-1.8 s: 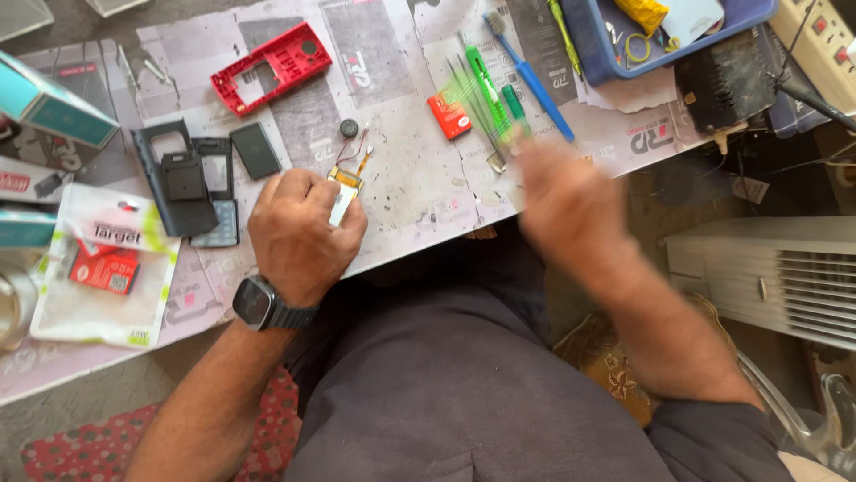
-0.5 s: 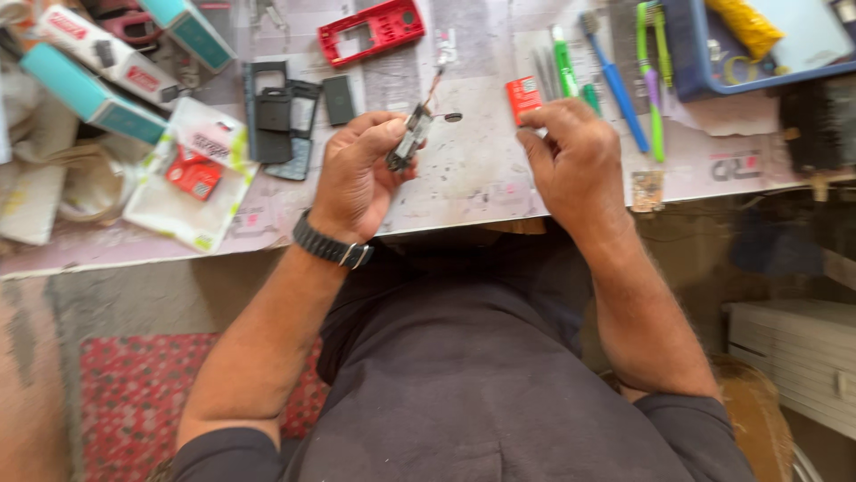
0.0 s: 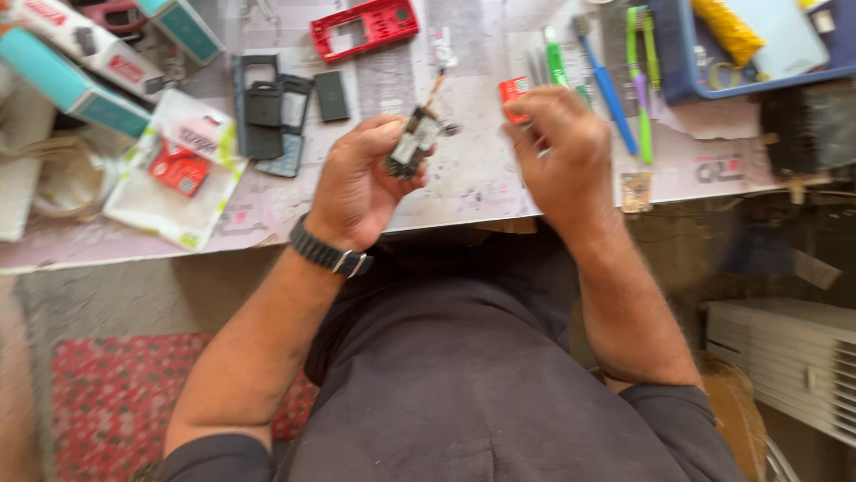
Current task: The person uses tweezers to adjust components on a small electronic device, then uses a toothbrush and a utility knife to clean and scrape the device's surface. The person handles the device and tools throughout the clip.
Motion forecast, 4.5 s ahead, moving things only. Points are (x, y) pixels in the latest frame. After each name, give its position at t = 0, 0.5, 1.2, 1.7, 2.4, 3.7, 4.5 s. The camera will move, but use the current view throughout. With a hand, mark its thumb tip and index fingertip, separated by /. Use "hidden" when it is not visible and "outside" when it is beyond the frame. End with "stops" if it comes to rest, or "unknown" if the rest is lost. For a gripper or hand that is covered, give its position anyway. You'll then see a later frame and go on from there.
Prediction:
phone circuit board with screen and wires: (415, 142) (405, 149) (407, 174) (410, 169) (410, 136) (434, 117) (431, 142)
red phone battery: (515, 99) (504, 103) (429, 145) (432, 154) hidden (465, 183) (465, 183)
left hand: (390, 128)/(412, 126) (375, 136)/(401, 133) (381, 154)/(413, 153) (383, 154)/(414, 152) (388, 139)/(396, 134) (421, 128)/(423, 114) (429, 158)/(444, 161)
right hand: (502, 132)/(508, 110) (516, 117)/(496, 80) (442, 141)/(454, 110) (454, 134)/(462, 112) (406, 179)/(429, 133) (439, 149)/(445, 105) (468, 150)/(466, 135)

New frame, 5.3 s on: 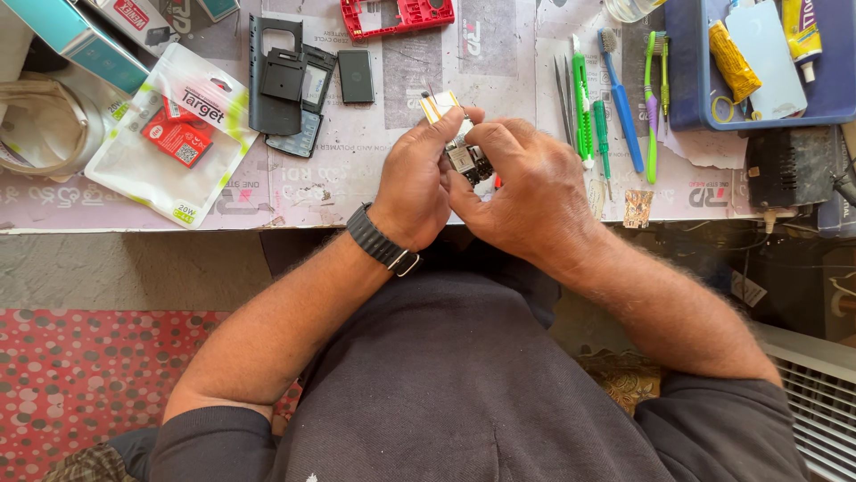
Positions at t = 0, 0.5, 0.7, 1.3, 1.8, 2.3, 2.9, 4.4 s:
phone circuit board with screen and wires: (456, 137) (455, 133) (449, 140) (434, 149) (438, 154) (442, 159) stops
left hand: (449, 109)/(477, 112) (441, 124)/(475, 109) (439, 142)/(464, 116) (428, 151)/(443, 124) (445, 168)/(445, 129) (452, 174)/(447, 136) (455, 160)/(446, 140) (445, 188)/(450, 134)
right hand: (452, 174)/(470, 139) (464, 176)/(487, 139) (461, 181)/(491, 149) (446, 192)/(482, 160) (470, 194)/(488, 161) (478, 193)/(488, 166) (481, 191)/(485, 170) (473, 195)/(487, 163)

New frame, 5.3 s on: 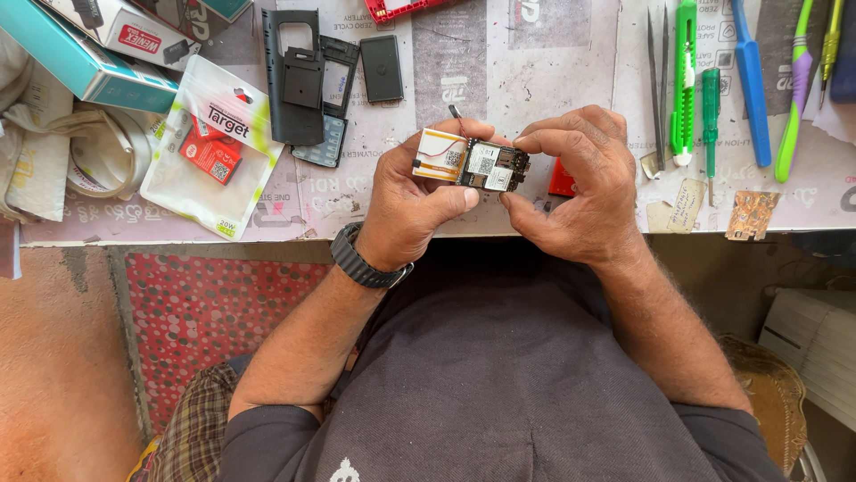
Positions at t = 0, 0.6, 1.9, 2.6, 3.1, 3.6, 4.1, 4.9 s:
right hand: (510, 191)/(525, 148) (500, 176)/(531, 148) (501, 186)/(525, 142) (507, 194)/(527, 144) stops

